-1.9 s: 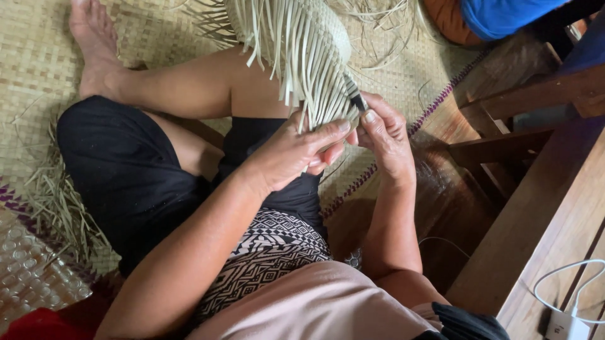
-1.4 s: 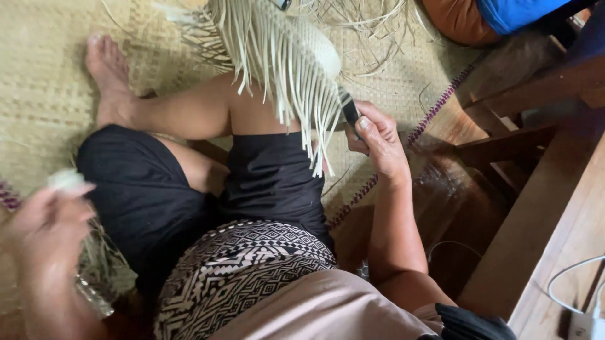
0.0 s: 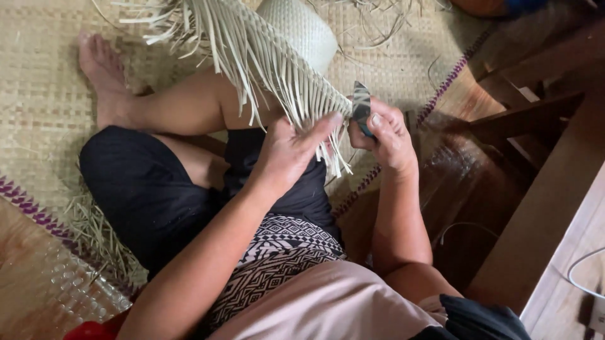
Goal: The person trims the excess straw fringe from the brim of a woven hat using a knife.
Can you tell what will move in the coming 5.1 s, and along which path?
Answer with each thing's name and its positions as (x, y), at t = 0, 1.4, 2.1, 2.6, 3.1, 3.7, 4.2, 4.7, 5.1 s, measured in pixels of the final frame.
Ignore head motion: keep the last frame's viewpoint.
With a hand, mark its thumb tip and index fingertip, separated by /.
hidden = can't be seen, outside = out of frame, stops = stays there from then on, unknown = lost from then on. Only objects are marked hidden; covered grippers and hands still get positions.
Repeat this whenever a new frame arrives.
woven straw hat with fringe: (279, 55) (277, 57) (281, 60) (281, 56) (276, 56) (267, 60) (268, 55) (265, 55) (266, 42)
knife with teal handle: (361, 108) (349, 110) (349, 106) (348, 104) (344, 107) (349, 105) (344, 101) (339, 94) (351, 89)
bunch of straw trimmings: hidden hidden hidden hidden hidden hidden hidden (321, 126) (89, 191)
left hand: (340, 117)/(338, 140) (337, 116)/(337, 137) (327, 115)/(331, 150) (329, 115)/(328, 147) (325, 117)/(326, 136) (323, 109)/(319, 154) (320, 119)/(320, 159) (324, 127)/(336, 145) (87, 203)/(92, 192)
right hand: (375, 115)/(345, 111) (357, 119)/(341, 96) (362, 115)/(340, 97) (359, 113)/(345, 89) (355, 116)/(341, 93) (360, 111)/(340, 79) (355, 107)/(335, 85) (348, 104)/(334, 83) (361, 100)/(342, 86)

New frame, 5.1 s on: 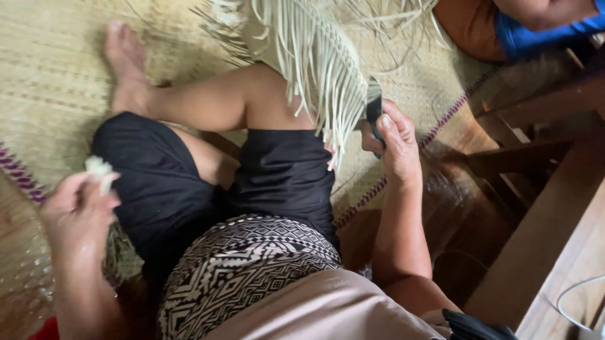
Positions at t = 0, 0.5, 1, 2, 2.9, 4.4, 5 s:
woven straw hat with fringe: (304, 55) (293, 65) (302, 69) (309, 68) (310, 70) (305, 71) (305, 72)
knife with teal handle: (374, 108) (369, 125) (374, 141) (385, 122) (366, 123) (365, 116) (362, 113)
left hand: (95, 184)/(101, 174) (153, 163)/(157, 148) (365, 140)/(324, 155) (356, 134)/(354, 147) (354, 128)/(353, 150) (351, 120)/(340, 149) (353, 125)/(345, 154)
right hand: (384, 118)/(365, 104) (381, 131)/(364, 121) (386, 146)/(364, 138) (397, 129)/(366, 118) (377, 130)/(357, 117) (378, 123)/(355, 109) (374, 122)/(358, 103)

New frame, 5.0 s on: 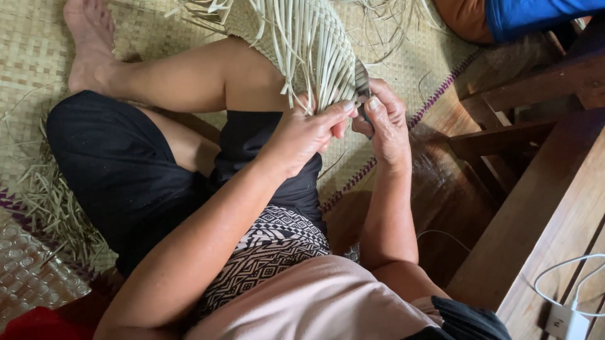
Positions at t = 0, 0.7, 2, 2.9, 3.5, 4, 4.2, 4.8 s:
woven straw hat with fringe: (301, 40) (301, 42) (297, 39) (304, 36) (309, 28) (303, 41) (307, 65) (329, 73)
knife with teal handle: (362, 90) (365, 92) (360, 81) (367, 81) (377, 86) (385, 107) (384, 102) (372, 86)
bunch of straw trimmings: hidden hidden hidden (300, 154) (77, 187) hidden hidden hidden
left hand: (354, 102)/(344, 135) (349, 99)/(335, 135) (349, 97)/(336, 143) (278, 167)/(287, 171) (83, 182)/(82, 171) (336, 98)/(314, 107) (352, 108)/(351, 111) (355, 91)/(359, 100)
right hand: (375, 100)/(358, 78) (378, 97)/(354, 79) (374, 89)/(351, 69) (378, 88)/(361, 67) (385, 100)/(373, 110) (398, 116)/(370, 107) (394, 109)/(371, 98) (382, 94)/(365, 81)

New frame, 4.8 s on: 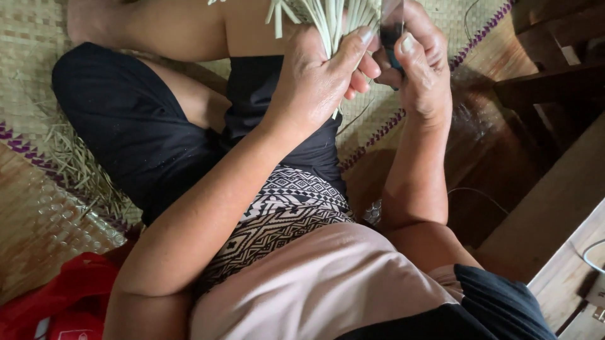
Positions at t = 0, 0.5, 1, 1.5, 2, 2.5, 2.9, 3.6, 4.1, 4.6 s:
woven straw hat with fringe: (336, 14) (335, 11) outside outside outside outside outside outside outside outside
knife with teal handle: (391, 30) (390, 30) (383, 29) (402, 33) (388, 26) (390, 25) (384, 24) (382, 23) (399, 30) (383, 15)
left hand: (367, 37)/(373, 50) (369, 39)/(376, 60) (365, 40)/(367, 64) (358, 35)/(360, 42) (358, 44)/(359, 73) (355, 45)/(359, 72) (359, 47)/(362, 69) (363, 61)/(369, 73) (343, 43)/(349, 44) (348, 51)/(358, 57)
right hand: (404, 41)/(383, 23) (400, 46)/(383, 4) (394, 51)/(380, 12) (411, 47)/(381, 1) (398, 40)/(376, 9) (398, 38)/(377, 13) (392, 41)/(375, 11) (386, 47)/(374, 17) (404, 46)/outside (393, 28)/(372, 7)

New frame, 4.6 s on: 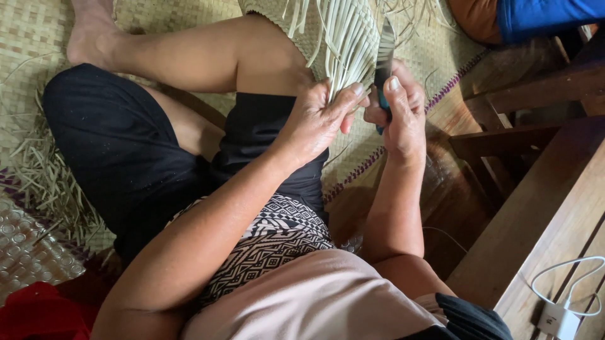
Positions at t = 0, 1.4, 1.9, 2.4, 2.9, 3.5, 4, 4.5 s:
woven straw hat with fringe: (326, 36) (338, 24) (317, 26) (333, 35) (323, 30) (334, 40) (334, 42) (333, 46)
knife with teal handle: (383, 68) (414, 61) (404, 93) (408, 103) (396, 96) (387, 94) (386, 92) (385, 89)
left hand: (355, 93)/(360, 98) (64, 145)/(67, 127) (140, 121)/(141, 102) (380, 93)/(347, 108) (370, 98)/(344, 110) (371, 107)/(365, 121) (368, 102)/(354, 101) (374, 99)/(373, 108)
right hand: (391, 79)/(373, 61) (420, 72)/(401, 74) (419, 106)/(387, 93) (421, 112)/(395, 96) (409, 106)/(383, 98) (397, 102)/(377, 97) (394, 102)/(373, 93) (392, 102)/(375, 80)

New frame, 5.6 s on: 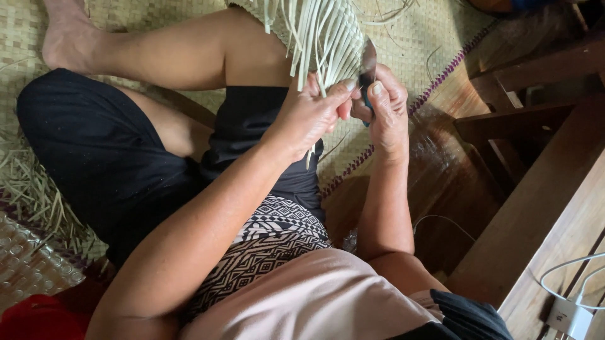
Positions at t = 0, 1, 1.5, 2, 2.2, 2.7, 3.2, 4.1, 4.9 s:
woven straw hat with fringe: (310, 33) (303, 13) (300, 15) (301, 14) (314, 9) (311, 5) (306, 4) (304, 20) (305, 22)
knife with teal handle: (367, 76) (367, 72) (364, 67) (376, 65) (383, 66) (377, 80) (382, 87) (364, 77) (361, 76)
bunch of straw trimmings: hidden hidden hidden (258, 124) (25, 124) hidden hidden hidden hidden
left hand: (352, 83)/(353, 100) (348, 82)/(347, 93) (352, 79)/(353, 99) (246, 130)/(259, 116) (19, 137)/(27, 126) (135, 66)/(161, 58) (340, 74)/(320, 82) (350, 91)/(350, 113) (351, 81)/(351, 105)
right hand: (377, 83)/(365, 58) (382, 81)/(360, 55) (376, 78)/(366, 51) (389, 73)/(366, 59) (389, 73)/(366, 63) (391, 90)/(368, 92) (398, 95)/(373, 103) (378, 85)/(356, 75) (370, 87)/(355, 63)

